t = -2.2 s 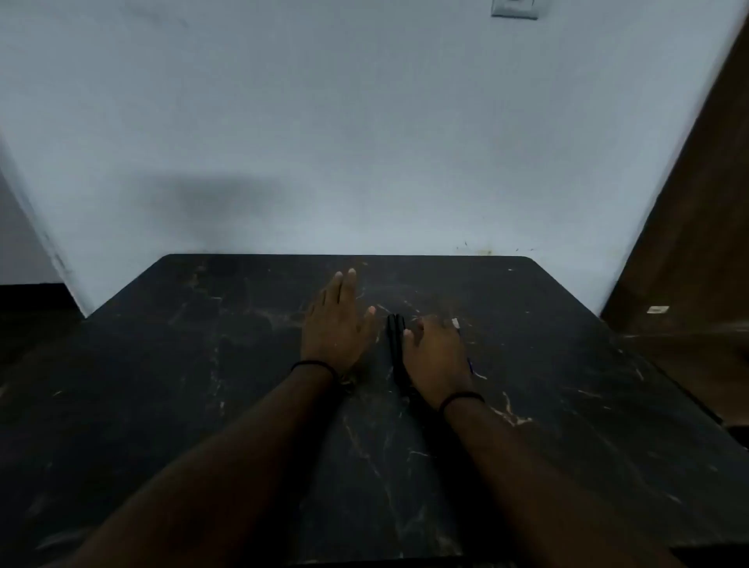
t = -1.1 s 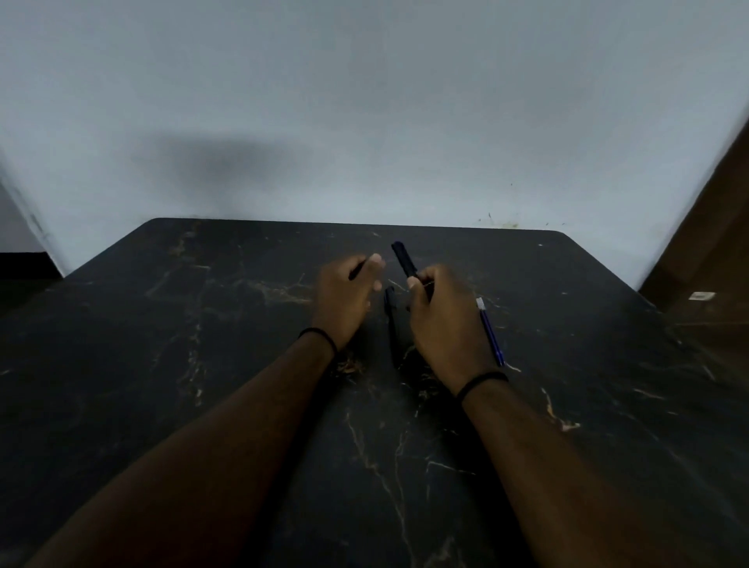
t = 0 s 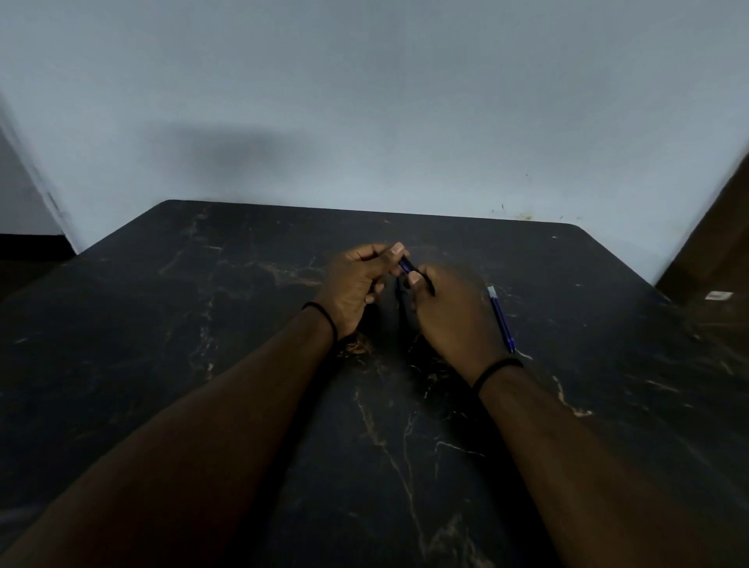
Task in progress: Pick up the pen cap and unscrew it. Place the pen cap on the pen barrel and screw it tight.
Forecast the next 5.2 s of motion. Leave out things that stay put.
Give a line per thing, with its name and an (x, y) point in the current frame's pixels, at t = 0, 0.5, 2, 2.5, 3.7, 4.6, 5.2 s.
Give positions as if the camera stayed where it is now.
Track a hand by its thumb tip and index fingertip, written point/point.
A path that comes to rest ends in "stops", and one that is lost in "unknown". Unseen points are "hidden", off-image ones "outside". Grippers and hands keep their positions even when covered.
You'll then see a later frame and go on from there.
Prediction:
black pen barrel: (425, 282) (432, 281) (419, 287) (420, 288) (438, 286) (440, 277) (416, 291)
black pen grip section with blue tip: hidden hidden hidden hidden (413, 268) (419, 244) (401, 244)
left hand: (397, 249)/(404, 258) (398, 250)/(412, 246) (392, 254)/(405, 256) (391, 257)/(404, 256) (351, 274)/(336, 294) (386, 239)/(390, 242) (397, 249)/(418, 241)
right hand: (416, 272)/(415, 297) (421, 264)/(417, 293) (410, 276)/(394, 302) (410, 278)/(410, 306) (421, 264)/(433, 311) (432, 258)/(416, 266) (417, 264)/(393, 280)

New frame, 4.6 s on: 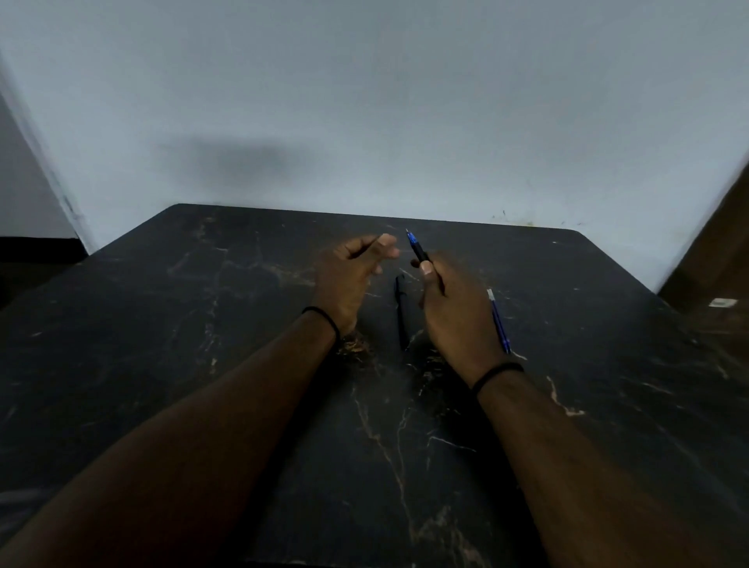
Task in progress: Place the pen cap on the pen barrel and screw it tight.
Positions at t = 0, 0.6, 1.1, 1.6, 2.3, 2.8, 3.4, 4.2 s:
black pen barrel: (437, 278) (413, 291) (415, 292) (418, 271) (417, 278) stops
black pen grip section with blue tip: (417, 246) (399, 246) (392, 245) (397, 240) (386, 245) stops
left hand: (385, 241)/(389, 244) (395, 250)/(415, 243) (392, 246)/(404, 245) (400, 241)/(412, 242) (390, 243)/(403, 242) stops
right hand: (428, 259)/(413, 267) (414, 265)/(390, 281) (406, 260)/(397, 284) (409, 263)/(394, 250) (405, 267)/(404, 266) (400, 274)/(400, 271) (404, 264)/(400, 266) (399, 275)/(406, 267)

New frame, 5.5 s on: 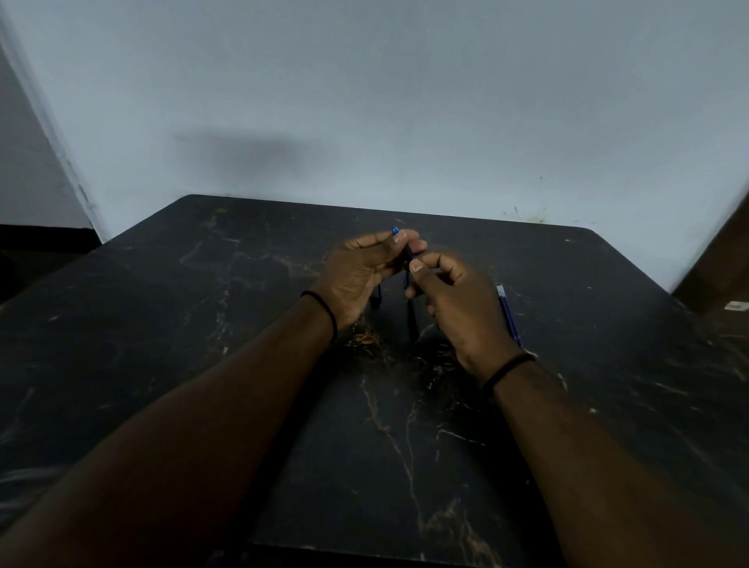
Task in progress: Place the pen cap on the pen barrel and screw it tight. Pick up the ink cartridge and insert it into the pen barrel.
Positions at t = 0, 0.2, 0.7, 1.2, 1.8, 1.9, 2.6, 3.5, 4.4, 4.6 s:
black pen barrel: (429, 271) (432, 273) (438, 279) (441, 275) (451, 269) (462, 264) (439, 278) (442, 282) stops
black pen grip section with blue tip: (401, 242) (401, 245) (380, 233) (364, 287) (357, 294) stops
blue ink cartridge: hidden hidden (406, 256) (413, 253) (425, 244) (436, 238) (431, 229) (533, 296) (520, 298) (521, 298)
left hand: (400, 241)/(413, 239) (402, 244)/(413, 242) (380, 221)/(387, 235) (360, 266)/(351, 281) (374, 229)/(357, 261) (402, 240)/(389, 263) (440, 281)/(444, 279) (456, 291)/(453, 278) (455, 292)/(450, 284) (454, 291)/(450, 285)
right hand: (420, 259)/(409, 267) (419, 262)/(410, 269) (418, 266)/(416, 280) (421, 261)/(419, 274) (429, 254)/(425, 266) (438, 248)/(433, 254) (429, 240)/(429, 236) (531, 300)/(538, 321) (521, 300)/(532, 323) (524, 302)/(535, 323)

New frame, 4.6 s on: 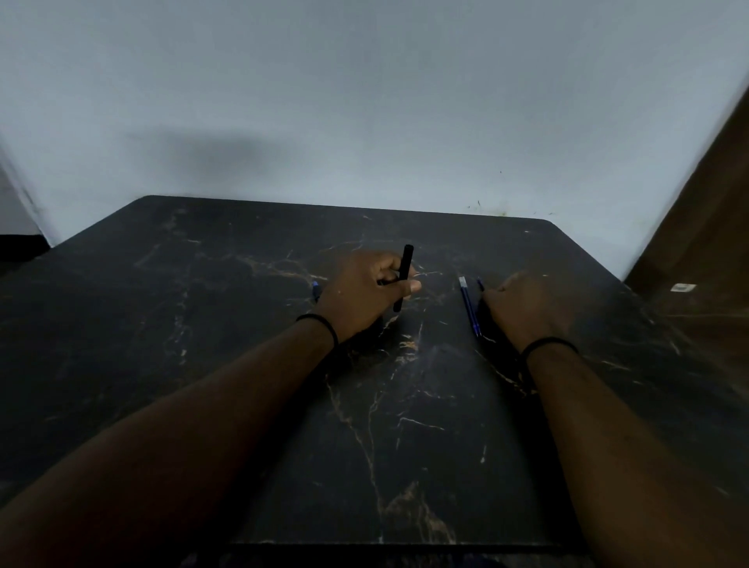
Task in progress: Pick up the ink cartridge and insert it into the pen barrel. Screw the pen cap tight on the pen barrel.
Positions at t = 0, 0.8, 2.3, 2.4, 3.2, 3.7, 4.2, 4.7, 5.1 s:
black pen barrel: (403, 278) (401, 277) (384, 259) (383, 261) (400, 263) (415, 276) (420, 286) (415, 292) (420, 297)
black pen grip section with blue tip: (316, 290) (316, 290) (316, 290) (316, 290) (316, 290) (316, 290) (316, 290) (324, 267) (331, 248)
blue ink cartridge: (481, 288) (498, 319) stops
blue ink cartridge: (470, 307) (466, 296) (446, 236) (455, 229) (423, 216) (416, 229) (424, 229) (411, 238) (402, 244)
left hand: (415, 283)/(411, 277) (414, 282)/(409, 275) (396, 265)/(384, 268) (392, 263)/(383, 268) (409, 272)/(411, 262) (422, 283)/(419, 280) (327, 254)/(308, 275) (317, 270)/(305, 277) (325, 218)/(332, 251)
right hand: (484, 291)/(495, 312) (463, 288)/(478, 304) (441, 241)/(437, 231) (457, 229)/(442, 230) (425, 241)/(421, 226) (413, 257)/(421, 259) (413, 258)/(421, 266) (407, 264)/(415, 273) (406, 267)/(410, 273)

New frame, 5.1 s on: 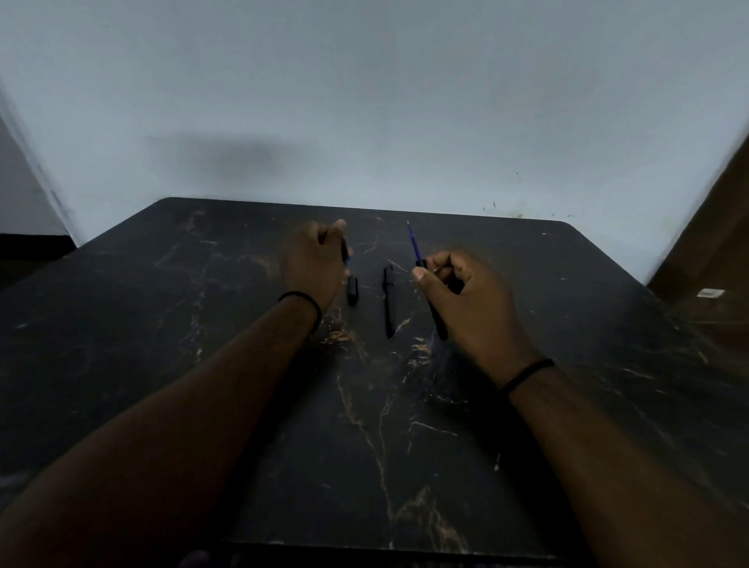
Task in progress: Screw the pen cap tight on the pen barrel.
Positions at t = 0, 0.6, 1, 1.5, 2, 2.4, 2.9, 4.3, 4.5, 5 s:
black pen barrel: (433, 300) (433, 296) (432, 296) (430, 296) (432, 289) (433, 288) (440, 284) stops
black pen grip section with blue tip: (344, 249) (365, 251) (374, 255) (376, 257) (399, 264) stops
blue ink cartridge: (415, 246) (393, 280) (396, 281) (397, 279) hidden hidden hidden hidden hidden hidden
left hand: (338, 220)/(345, 253) (352, 230)/(365, 245) (361, 232)/(371, 250) (363, 236)/(372, 252) (392, 241)/(391, 259) (397, 246)/(395, 263) (398, 245)/(398, 263) (396, 250)/(401, 259) stops
right hand: (419, 269)/(423, 275) (407, 288)/(410, 298) (406, 288)/(409, 298) (401, 291)/(410, 295) (412, 285)/(420, 288) (412, 288)/(419, 284) (419, 281)/(421, 280) (419, 283)/(427, 286) (428, 269)/(428, 296) (418, 274)/(425, 281)

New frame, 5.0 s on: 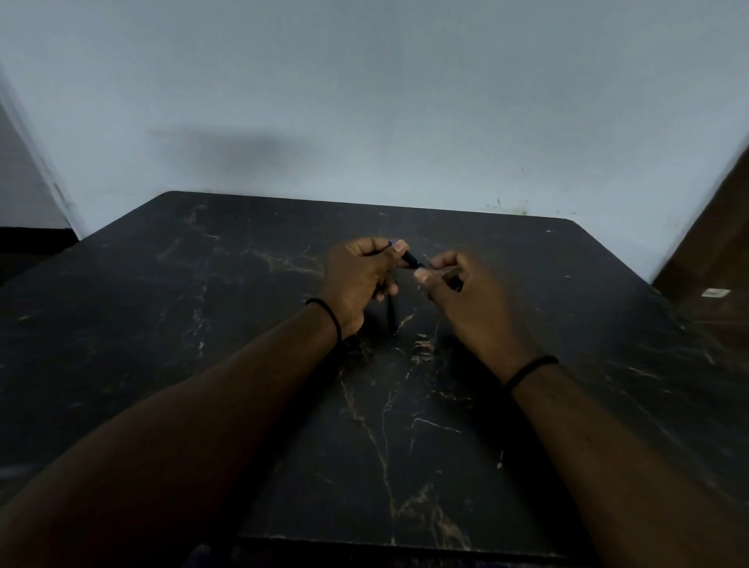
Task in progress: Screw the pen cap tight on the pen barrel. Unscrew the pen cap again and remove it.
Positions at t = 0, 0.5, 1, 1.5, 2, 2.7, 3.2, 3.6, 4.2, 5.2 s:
black pen barrel: (441, 278) (437, 282) (442, 281) (439, 278) (441, 280) (434, 278) (431, 282) (429, 284) (435, 286) (460, 270)
black pen cap: hidden hidden hidden hidden hidden hidden (368, 257) (366, 250) (399, 263) (442, 227)
black pen grip section with blue tip: (407, 256) (403, 256) (405, 256) (403, 252) (403, 254) (403, 242) (395, 250) (394, 266) hidden hidden
left hand: (400, 246)/(402, 253) (397, 247)/(401, 254) (398, 247)/(403, 251) (405, 241)/(407, 252) (404, 246)/(413, 252) (372, 267)/(348, 280) (365, 236)/(357, 244) (360, 231)/(359, 240) (389, 239)/(384, 256) (409, 268)/(375, 290)
right hand: (422, 270)/(429, 277) (418, 284)/(430, 280) (424, 278)/(432, 290) (416, 276)/(431, 274) (425, 274)/(428, 297) (424, 268)/(424, 295) (418, 273)/(421, 296) (416, 279)/(416, 288) (418, 277)/(422, 274) (450, 258)/(451, 267)

